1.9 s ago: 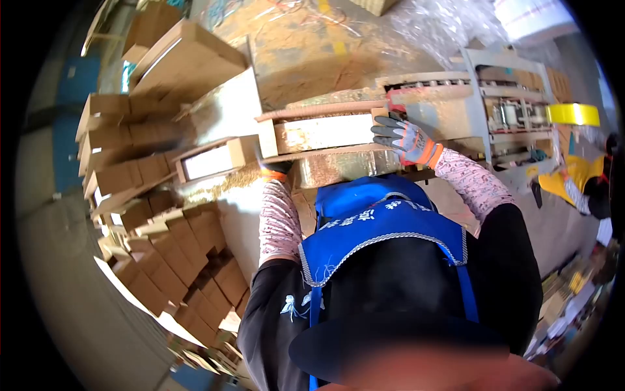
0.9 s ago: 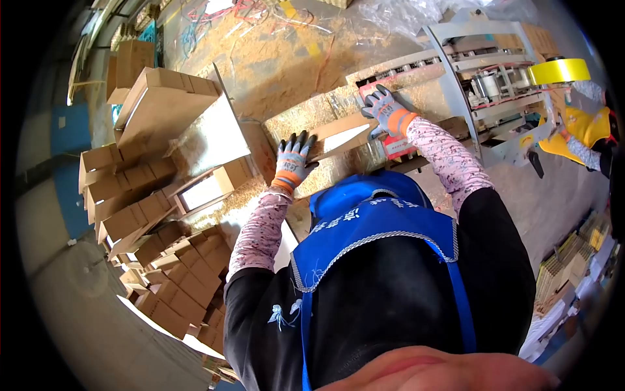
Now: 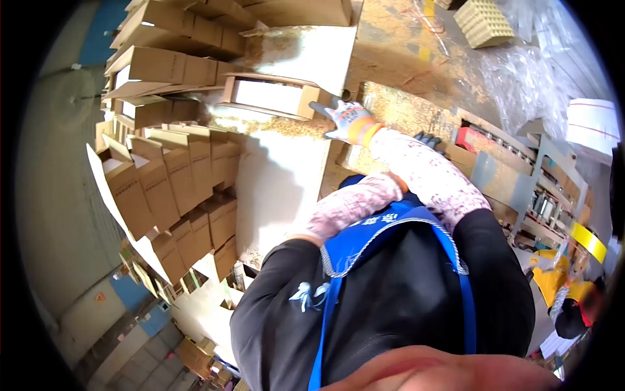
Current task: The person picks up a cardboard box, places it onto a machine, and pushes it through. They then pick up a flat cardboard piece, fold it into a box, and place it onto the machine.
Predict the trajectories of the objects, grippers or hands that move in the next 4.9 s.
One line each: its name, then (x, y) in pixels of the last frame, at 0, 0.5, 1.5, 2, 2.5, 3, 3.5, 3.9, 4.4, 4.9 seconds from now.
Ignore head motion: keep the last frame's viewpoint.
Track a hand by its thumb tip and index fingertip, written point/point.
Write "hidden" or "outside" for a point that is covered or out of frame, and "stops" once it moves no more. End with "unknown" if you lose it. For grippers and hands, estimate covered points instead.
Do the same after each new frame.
cardboard box with white contents: (273, 98) (351, 109) (433, 157) (431, 154) hidden hidden hidden hidden hidden hidden
cardboard box with white contents: (288, 10) (288, 10) (288, 10) (288, 10) outside (264, 81) (242, 100) (278, 97) (416, 142) (430, 149)
cardboard box with white contents: hidden hidden hidden (294, 12) (295, 17) (277, 63) (258, 129) (272, 133) (280, 104) (280, 104)
left hand: (432, 161)/(438, 146) (292, 109)/(293, 96) (411, 159)/(423, 145) (421, 139)/(421, 120) (253, 3)/(245, 1) (230, 98)/(215, 94) (316, 129)/(314, 124) (333, 114)/(336, 108) (365, 119)/(373, 119) (415, 117)/(419, 90)
right hand: (326, 134)/(316, 103) (412, 137)/(400, 121) (457, 171)/(455, 161) (395, 89)/(398, 70) (331, 6)/outside (324, 139)/(328, 117) (288, 128)/(282, 115) (331, 130)/(330, 125) (456, 182)/(455, 172) (457, 166)/(467, 155)

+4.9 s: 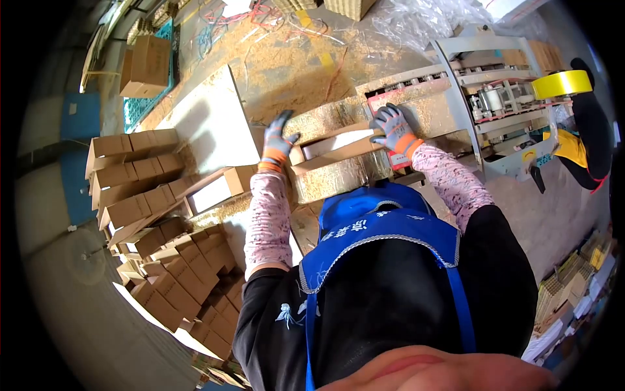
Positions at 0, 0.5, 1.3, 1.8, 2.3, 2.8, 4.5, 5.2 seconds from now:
cardboard box with white contents: (335, 147) (373, 135) hidden hidden hidden hidden hidden hidden
cardboard box with white contents: (219, 191) (219, 191) (298, 150) (334, 138) (365, 138) hidden hidden hidden
stack of open cardboard boxes: (184, 276) (184, 276) (184, 276) (184, 276) (184, 276) (184, 276) (199, 263) (212, 243)
printed cardboard box with white contents: (146, 308) (146, 308) (146, 308) (146, 308) (146, 308) (146, 308) (149, 289) (152, 267)
left hand: (301, 134)/(290, 112) (359, 154)/(359, 137) (258, 165)/(256, 158) (304, 147)/(298, 129) (346, 154)/(348, 135) (296, 200)/(287, 195) (239, 255)/(237, 249) (269, 223)/(266, 219)
right hand: (374, 140)/(377, 122) (302, 165)/(297, 153) (351, 150)/(340, 144) (370, 140)/(372, 119) (384, 137)/(382, 130) (347, 180)/(340, 176) (211, 213)/(213, 215) (230, 170)/(232, 174)

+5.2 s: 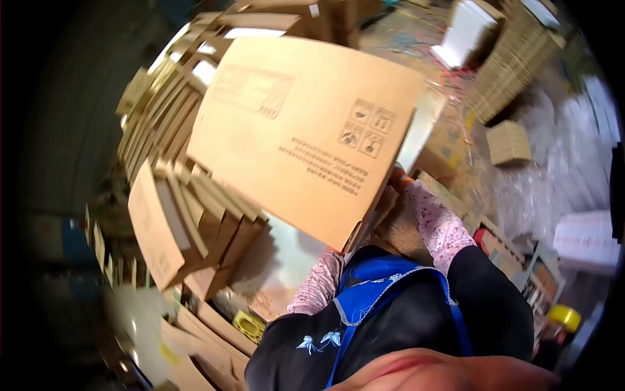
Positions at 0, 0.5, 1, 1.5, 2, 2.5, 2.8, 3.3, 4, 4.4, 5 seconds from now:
stack of open cardboard boxes: (327, 191) (347, 167) (372, 161) (360, 167) stops
printed cardboard box with white contents: (303, 137) (375, 100) (374, 103) (372, 104) (372, 104) (372, 104) (372, 104) (372, 104) (372, 104) (372, 104) (379, 104)
left hand: (352, 224)/(350, 217) (373, 211)/(375, 205) (371, 202)/(377, 196) (374, 200)/(378, 201) (397, 228)/(397, 227) (423, 259)/(420, 258) (411, 258)/(407, 256) (401, 257)/(398, 255) (408, 252)/(406, 244) (286, 170)/(221, 166) (273, 133)/(267, 113)
right hand: (382, 158)/(377, 161) (409, 151)/(403, 156) (427, 209)/(421, 203) (457, 280)/(454, 271) (497, 313)/(504, 315) (498, 311)/(501, 312) (498, 312)/(504, 313) (498, 311)/(505, 312) (494, 299)/(507, 293) (469, 224)/(499, 181) (468, 93)/(471, 72)

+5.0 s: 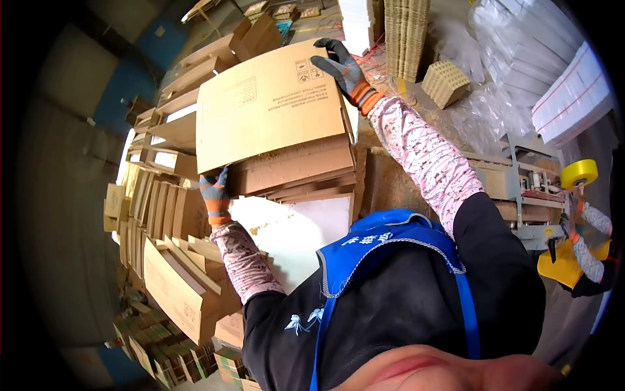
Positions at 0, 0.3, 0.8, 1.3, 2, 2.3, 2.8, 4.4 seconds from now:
printed cardboard box with white contents: (273, 109) (275, 103) (279, 96) (404, 114) (404, 185) (416, 179) (428, 172) hidden
left hand: (224, 170)/(214, 159) (221, 156)/(214, 150) (214, 137)/(204, 129) (346, 123)/(328, 102) (376, 176)/(369, 170) (380, 169)/(367, 168) (412, 177)/(403, 166) (251, 191)/(222, 187)
right hand: (321, 62)/(319, 48) (327, 53)/(329, 48) (337, 46)/(338, 43) (461, 81)/(449, 73) (434, 199)/(433, 192) (456, 183)/(449, 180) (441, 193)/(447, 180) (326, 90)/(322, 77)

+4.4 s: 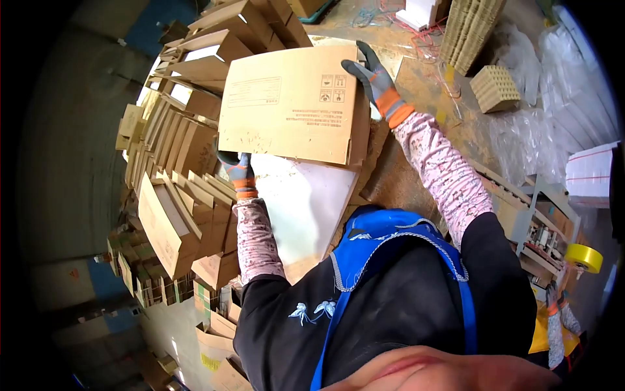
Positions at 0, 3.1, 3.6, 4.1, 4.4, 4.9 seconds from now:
printed cardboard box with white contents: (291, 106) (411, 196) (417, 205) (424, 218) (415, 218) (418, 196)
left hand: (249, 148)/(222, 138) (367, 167)/(372, 174) (379, 170)/(387, 174) (390, 162)/(401, 165) (387, 166)/(396, 169) (384, 158)/(389, 164)
right hand: (353, 61)/(354, 46) (454, 204)/(452, 204) (467, 206)/(463, 203) unknown

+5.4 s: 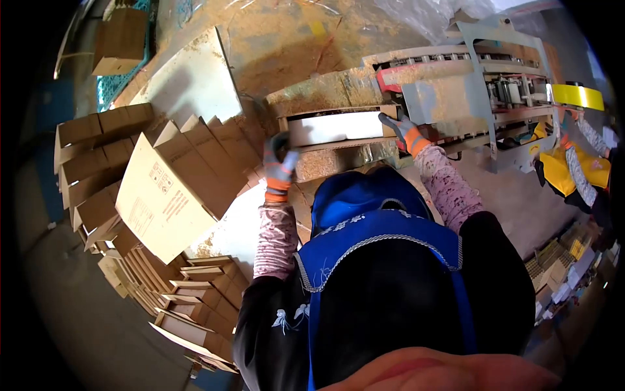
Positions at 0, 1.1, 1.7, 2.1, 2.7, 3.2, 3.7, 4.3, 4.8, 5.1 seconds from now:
printed cardboard box with white contents: (337, 128) (344, 124) (370, 122) hidden hidden hidden hidden hidden hidden hidden
printed cardboard box with white contents: (163, 198) (163, 198) (163, 198) (166, 206) (178, 181) (177, 182) (182, 176) (185, 170) (174, 157) (187, 121)
left hand: (294, 144)/(284, 132) (327, 149)/(328, 116) (338, 141)/(334, 121) (383, 142)/(381, 120) (164, 257)/(158, 250) (171, 249)/(162, 249) (165, 238)/(157, 232) (156, 223)/(157, 211) (128, 206)/(130, 187) (137, 170)/(131, 154)
right hand: (384, 117)/(385, 112) (364, 133)/(368, 110) (274, 179)/(256, 163) (168, 190)/(143, 173) (153, 133)/(153, 125) (155, 121)/(150, 119) (174, 122)/(170, 123) (184, 135)/(177, 130) (191, 121)/(185, 115) (261, 83)/(251, 76)

